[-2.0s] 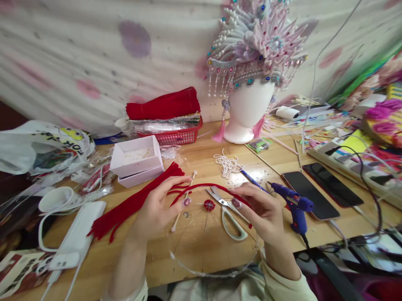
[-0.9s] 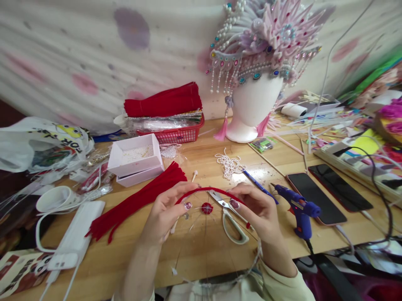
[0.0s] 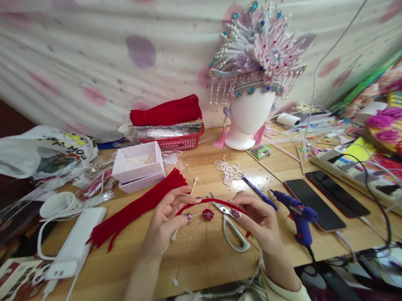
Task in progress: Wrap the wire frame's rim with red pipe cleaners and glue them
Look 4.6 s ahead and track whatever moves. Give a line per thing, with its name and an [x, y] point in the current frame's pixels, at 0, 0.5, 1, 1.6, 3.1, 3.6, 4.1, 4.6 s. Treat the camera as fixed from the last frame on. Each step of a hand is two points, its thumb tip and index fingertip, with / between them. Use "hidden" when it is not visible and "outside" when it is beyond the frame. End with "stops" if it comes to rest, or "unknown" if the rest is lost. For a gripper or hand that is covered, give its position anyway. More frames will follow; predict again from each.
round wire frame with red hub: [210, 241] [211, 242] [208, 244] [208, 235] [210, 193] [200, 189] [149, 217] [160, 207]
red pipe cleaner: [209, 200] [208, 196] [207, 198] [207, 198] [168, 177] [175, 217] [126, 269] [132, 259]
wooden stick with glue-coated tips: [192, 191] [192, 191] [192, 191] [192, 191] [192, 191] [192, 191] [192, 191] [192, 217]
left hand: [191, 214]/[189, 188] [193, 209]/[197, 192] [189, 212]/[193, 192] [198, 205]/[213, 196] [179, 196]/[165, 176] [162, 206]/[154, 187] [104, 245]/[122, 247] unknown
right hand: [233, 211]/[230, 205] [235, 210]/[233, 204] [233, 212]/[230, 206] [227, 211]/[225, 201] [236, 217]/[239, 194] [240, 187]/[230, 171] [210, 179]/[206, 179] [199, 201]/[200, 207]

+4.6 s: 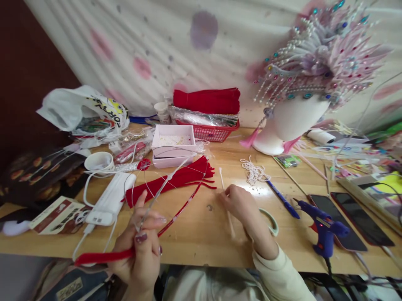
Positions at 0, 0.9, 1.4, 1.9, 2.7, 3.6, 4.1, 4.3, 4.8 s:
round wire frame with red hub: [219, 184] [250, 170] [237, 168] [254, 166] [246, 173] [238, 176] [243, 177] [243, 178] [235, 179]
red pipe cleaner: [198, 222] [227, 206] [229, 202] [248, 201] [223, 204] [221, 209] [224, 212] [223, 213] [212, 213]
wooden stick with glue-coated tips: [227, 203] [314, 251] [308, 247] [307, 244] [295, 242] [280, 225] [280, 225] [272, 221] [266, 216]
right hand: [224, 191]/[225, 197] [284, 234]/[285, 230] [292, 232]/[283, 225] [286, 224]/[281, 213] [280, 223]/[264, 218] [281, 209]/[269, 223] [278, 209]/[264, 222] [277, 208]/[262, 221] [274, 204]/[267, 217]

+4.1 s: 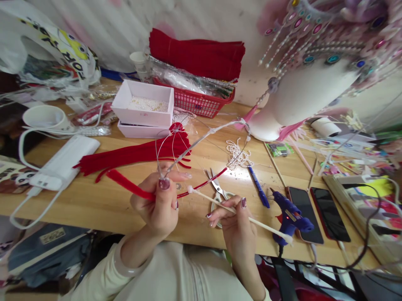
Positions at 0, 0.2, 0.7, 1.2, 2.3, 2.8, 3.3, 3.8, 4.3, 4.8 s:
round wire frame with red hub: [198, 156] [197, 157] [188, 157] [171, 150] [160, 160] [185, 210] [203, 198] [216, 185] [206, 187] [198, 193]
red pipe cleaner: [154, 197] [153, 199] [142, 196] [151, 193] [128, 211] [131, 258] [163, 226] [185, 213] [174, 225] [182, 222]
wooden stick with glue-coated tips: [239, 215] [232, 209] [227, 204] [241, 228] [226, 192] stops
left hand: [166, 179]/[187, 180] [165, 180]/[186, 181] [155, 175]/[175, 180] [138, 162]/[161, 174] [112, 161]/[137, 177] [80, 245]/[126, 241] [161, 221]/[178, 184] [177, 207]/[171, 200] [177, 230]/[170, 230] [183, 232]/[176, 228]
right hand: [241, 199]/[223, 209] [241, 197]/[222, 207] [239, 192]/[228, 204] [238, 218]/[232, 214] [248, 190]/[244, 184] [222, 215]/[215, 203] [248, 198]/[234, 189] [268, 188]/[246, 184] [253, 181]/[238, 174] [239, 179]/[230, 179]

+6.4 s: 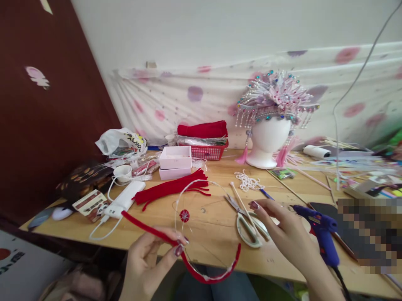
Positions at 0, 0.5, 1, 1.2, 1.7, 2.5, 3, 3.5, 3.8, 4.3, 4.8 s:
round wire frame with red hub: [201, 224] [220, 186] [218, 186] [218, 184] [226, 178] [224, 202] [221, 200] [228, 201] stops
red pipe cleaner: [185, 258] [216, 215] [215, 221] [215, 218] [217, 182] [225, 176] [225, 178] [229, 174] [240, 176] [234, 170] [236, 170]
blue hot glue gun: [321, 228] [321, 228] [321, 228] [321, 226] [330, 231] [274, 201] [281, 183] [289, 162] [269, 142] [289, 162] [289, 185]
left hand: [180, 241]/[173, 240] [214, 215]/[220, 217] [218, 221]/[211, 206] [218, 216]/[216, 206] [217, 170]/[219, 173] [245, 152]/[245, 169] [217, 179]/[220, 179] [225, 175]/[232, 165] [228, 178]/[245, 177] [227, 184]/[240, 171] [228, 183]/[243, 170]
right hand: [256, 204]/[251, 209] [262, 222]/[258, 222] unknown

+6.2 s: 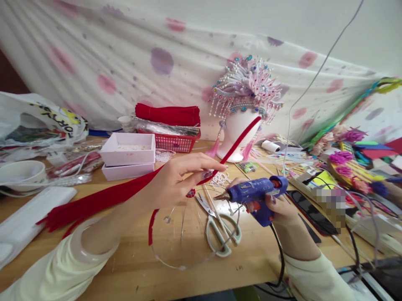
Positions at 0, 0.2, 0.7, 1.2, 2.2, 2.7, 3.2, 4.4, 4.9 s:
round wire frame with red hub: [192, 219] [191, 219] [193, 222] [195, 225] [196, 225] [196, 226] [198, 226] [202, 225] [205, 224]
red pipe cleaner: [210, 175] [210, 174] [210, 169] [208, 164] [209, 172] [209, 172] [209, 173] [210, 176] [208, 171]
blue hot glue gun: hidden [254, 190] [255, 192] [254, 198] [254, 177] [255, 176] [260, 179] [275, 182] [274, 182]
left hand: [205, 170]/[229, 172] [202, 168]/[228, 171] [211, 175]/[218, 168] [218, 169]/[213, 164] [218, 167]/[212, 168] [218, 167]/[211, 168] [218, 171]/[212, 168] [213, 169]/[211, 168] [213, 170]/[208, 166]

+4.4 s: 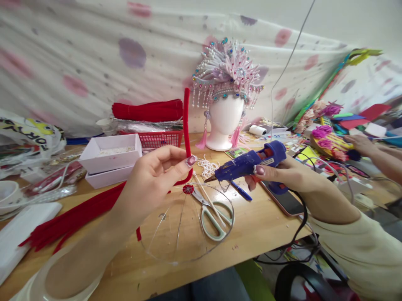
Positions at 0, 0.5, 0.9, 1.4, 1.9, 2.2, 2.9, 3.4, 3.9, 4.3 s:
round wire frame with red hub: [187, 216] [190, 214] [192, 214] stops
blue hot glue gun: [251, 163] [251, 164] [258, 165] [252, 164] [257, 166] [258, 166] [259, 167] [262, 168] [261, 168] [252, 171]
right hand: [251, 172]/[252, 185] [249, 172]/[251, 181] [255, 178]/[258, 181] [253, 170]/[250, 183] [258, 171]/[253, 185] [260, 173]/[253, 185] [259, 176]/[258, 185] [263, 175]/[264, 190] [257, 177]/[264, 190] [241, 170]/[242, 180]

